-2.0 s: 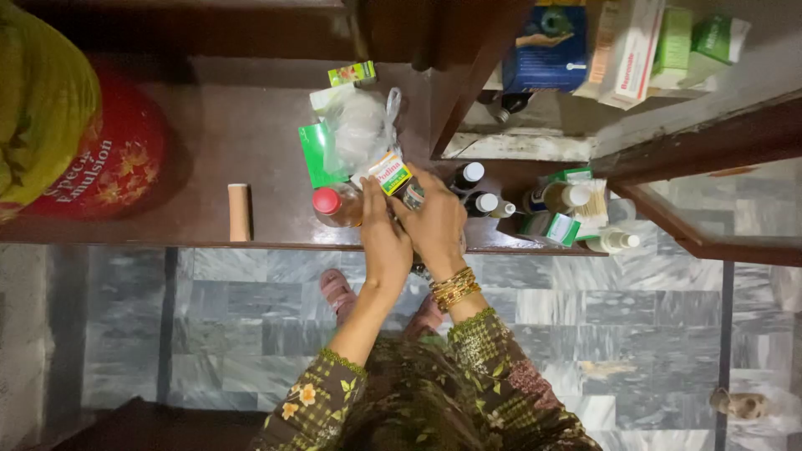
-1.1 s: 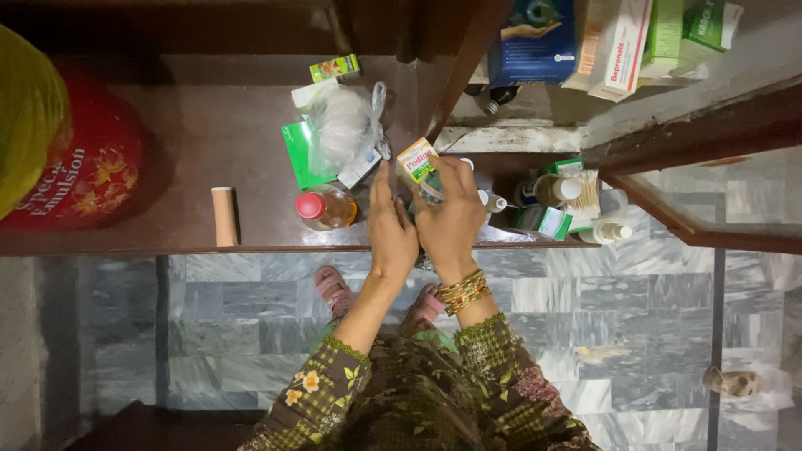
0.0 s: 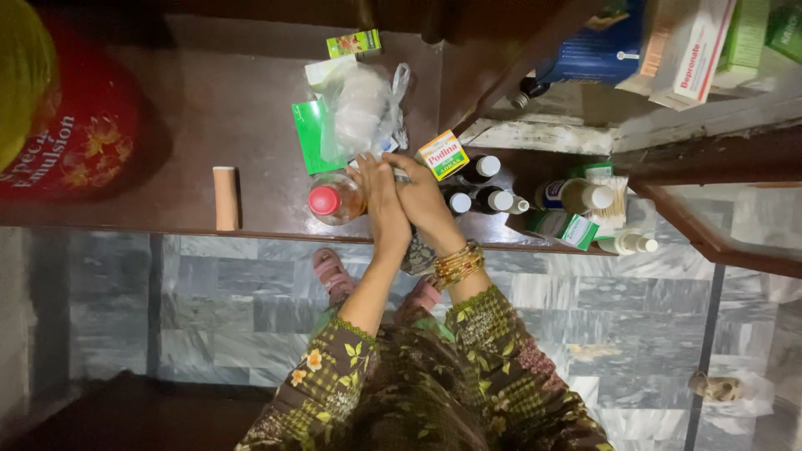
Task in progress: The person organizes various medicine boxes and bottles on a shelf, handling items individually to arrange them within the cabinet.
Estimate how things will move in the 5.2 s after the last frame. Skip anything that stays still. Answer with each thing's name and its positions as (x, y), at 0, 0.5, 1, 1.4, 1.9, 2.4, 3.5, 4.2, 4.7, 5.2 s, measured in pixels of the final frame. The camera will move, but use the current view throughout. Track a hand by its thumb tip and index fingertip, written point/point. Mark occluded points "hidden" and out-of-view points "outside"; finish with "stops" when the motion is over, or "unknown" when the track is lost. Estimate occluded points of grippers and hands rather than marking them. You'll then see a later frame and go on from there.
blue and white medicine box: (382, 155) (385, 157) (388, 161) (390, 152) (487, 153) (704, 224) outside outside outside outside
green patterned cloth: (419, 254) (416, 262) (418, 262) (420, 261) (413, 265) (593, 300) (798, 388) (740, 391) (758, 375) (759, 388)
left hand: (386, 171)/(368, 153) (393, 156)/(367, 161) (410, 154)/(388, 172) (424, 153)/(391, 163) (470, 157)/(453, 154) (641, 202)/(619, 168) (797, 314)/outside (795, 309)/outside (796, 301)/outside (794, 287)/outside
right hand: (390, 176)/(383, 158) (398, 172)/(388, 149) (410, 165)/(392, 150) (418, 161)/(393, 144) (487, 189)/(483, 144) (688, 208)/(694, 174) outside outside outside outside

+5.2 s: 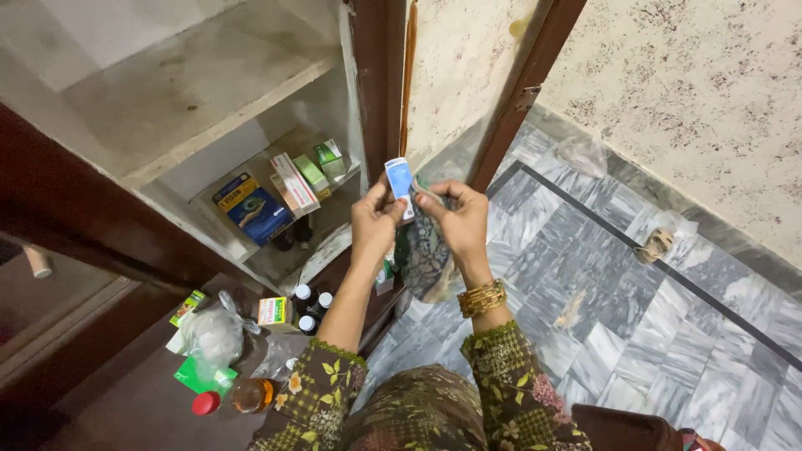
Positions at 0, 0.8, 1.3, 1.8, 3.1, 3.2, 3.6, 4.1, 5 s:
blue and white medicine box: (400, 185) (401, 184) (386, 187) (380, 183) (368, 199) (370, 200) (363, 203) (359, 203) (293, 187)
green patterned cloth: (426, 251) (424, 233) (420, 244) (412, 236) (395, 237) (398, 238) (399, 231) (401, 232) (358, 260)
left hand: (405, 201)/(396, 172) (406, 200)/(397, 185) (393, 198)/(376, 178) (388, 197)/(377, 179) (352, 220)/(363, 181) (357, 217)/(364, 182) (369, 211)/(321, 168) (359, 214)/(309, 173) (291, 203)/(278, 196)
right hand: (420, 199)/(423, 190) (431, 180)/(438, 171) (419, 201)/(424, 192) (399, 197)/(403, 187) (378, 200)/(384, 190) (385, 190)/(392, 182) (385, 193)/(388, 182) (388, 186)/(396, 180) (304, 218)/(304, 200)

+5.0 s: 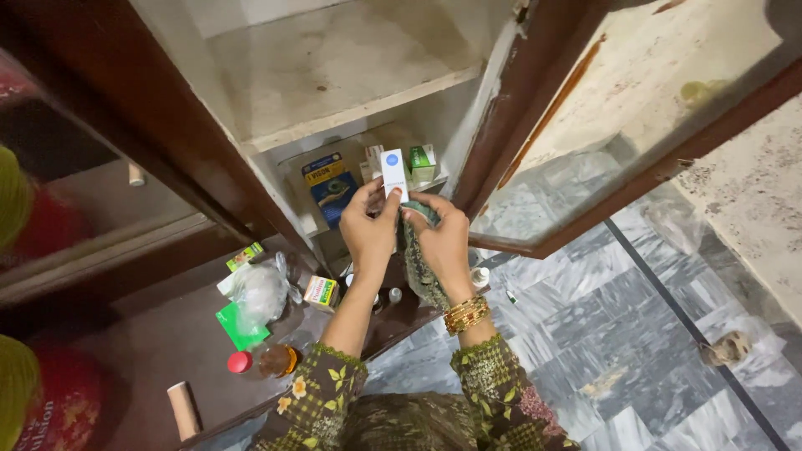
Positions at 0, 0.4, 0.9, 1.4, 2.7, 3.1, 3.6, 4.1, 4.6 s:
green patterned cloth: (421, 261) (412, 256) (413, 257) (400, 236) (384, 262) stops
white and lime medicine box: (231, 283) (231, 283) (231, 283) (231, 283) (231, 283) (231, 283) (231, 283) (231, 283) (246, 268)
left hand: (396, 191)/(384, 180) (389, 187)/(376, 173) (387, 199)/(382, 186) (377, 220)/(375, 214) (314, 280)/(304, 264) (261, 275)/(249, 255) (248, 285)/(231, 271) (273, 292)/(261, 276) (267, 289)/(247, 277)
right hand: (408, 211)/(412, 193) (400, 201)/(405, 183) (399, 204)/(407, 174) (388, 224)/(380, 207) (324, 275)/(314, 266) (273, 276)/(260, 263) (255, 281)/(228, 269) (271, 288)/(258, 277) (283, 276)/(262, 259)

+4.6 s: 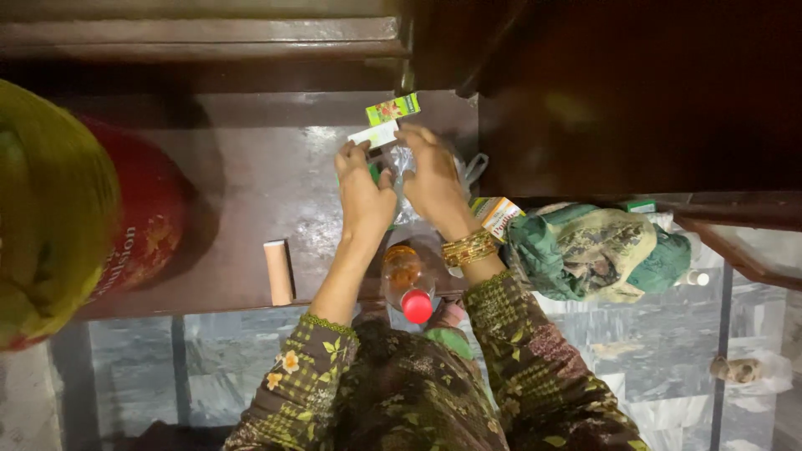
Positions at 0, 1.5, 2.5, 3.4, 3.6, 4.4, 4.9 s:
green patterned cloth: (597, 253) (597, 253) (597, 253) (564, 301) (609, 321) (645, 362) (676, 381)
white and lime medicine box: (373, 135) (465, 168) (696, 315) (594, 267) (605, 265) (715, 303) (762, 346)
left hand: (383, 174)/(364, 143) (437, 194)/(447, 149) (697, 336)/(693, 260) (586, 279)/(581, 218) (601, 279)/(595, 220) (702, 301)/(718, 240) (738, 338)/(793, 285)
right hand: (415, 171)/(398, 134) (452, 178)/(487, 150) (724, 318)/(739, 290) (646, 297)/(652, 288) (685, 311)/(699, 304) (753, 322)/(765, 313) outside

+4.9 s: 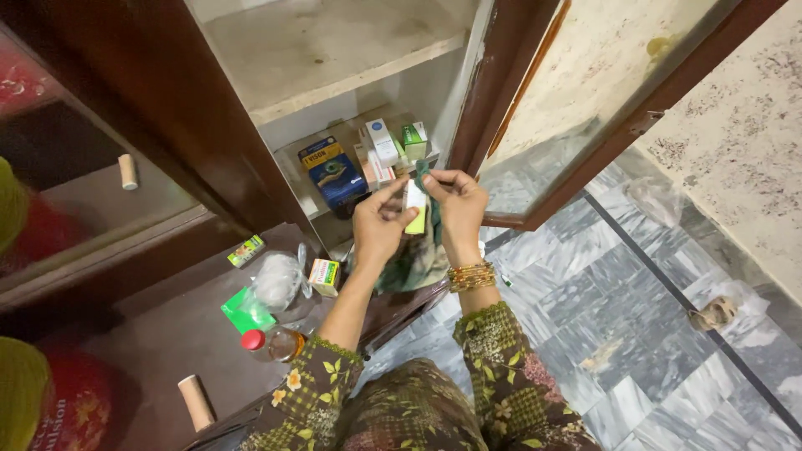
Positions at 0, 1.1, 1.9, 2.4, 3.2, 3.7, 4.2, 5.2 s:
green patterned cloth: (416, 253) (414, 254) (415, 257) (413, 259) (411, 256) (407, 256) (410, 256) (380, 274)
white and lime medicine box: (415, 207) (407, 193) (406, 203) (413, 199) (408, 182) (394, 173) (396, 184) (340, 186)
left hand: (418, 212)/(407, 176) (397, 213)/(402, 181) (416, 211)/(400, 195) (414, 208)/(403, 186) (412, 199)/(403, 174) (400, 187)/(386, 166) (400, 200)/(384, 175) (357, 198)/(333, 192)
right hand: (427, 177)/(430, 172) (421, 189)/(428, 187) (423, 185)/(426, 181) (427, 188)/(430, 184) (420, 197)/(425, 192) (423, 200)/(427, 196) (423, 210)/(428, 203) (358, 214)/(360, 198)

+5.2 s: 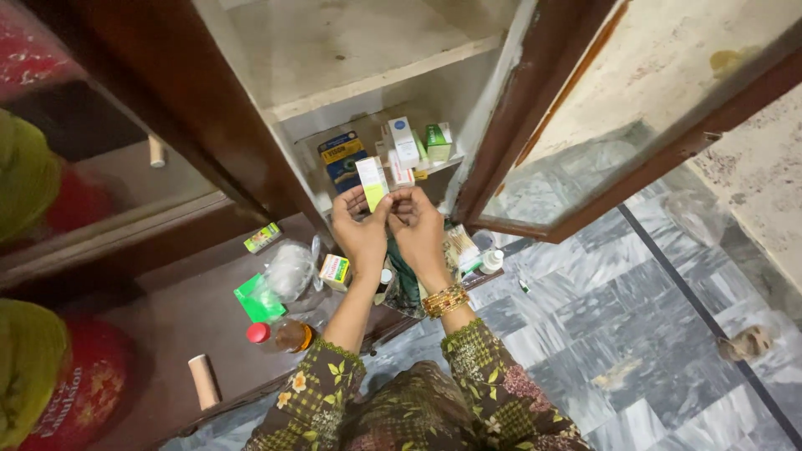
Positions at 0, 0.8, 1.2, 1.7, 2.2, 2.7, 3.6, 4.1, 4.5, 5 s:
green patterned cloth: (403, 273) (409, 266) (412, 267) (415, 247) stops
white and lime medicine box: (372, 183) (349, 168) (341, 162) stops
flat bright green box: (258, 299) (258, 299) (258, 299) (258, 299) (258, 299) (258, 299) (256, 294) (269, 293) (268, 292) (247, 264)
left hand: (388, 196)/(364, 189) (367, 203)/(351, 191) (360, 207)/(353, 180) (357, 218)/(352, 202) (303, 244)/(298, 227) (257, 263)/(248, 250) (268, 310)/(262, 292) (282, 307)/(261, 296) (281, 306)/(262, 299) (254, 279)/(232, 269)
right hand: (388, 212)/(391, 196) (374, 202)/(373, 175) (373, 212)/(366, 175) (368, 223)/(359, 200) (315, 243)/(302, 226) (266, 262)/(249, 247) (266, 297)/(254, 296) (284, 302)/(276, 292) (284, 304)/(281, 296) (259, 282)/(250, 276)

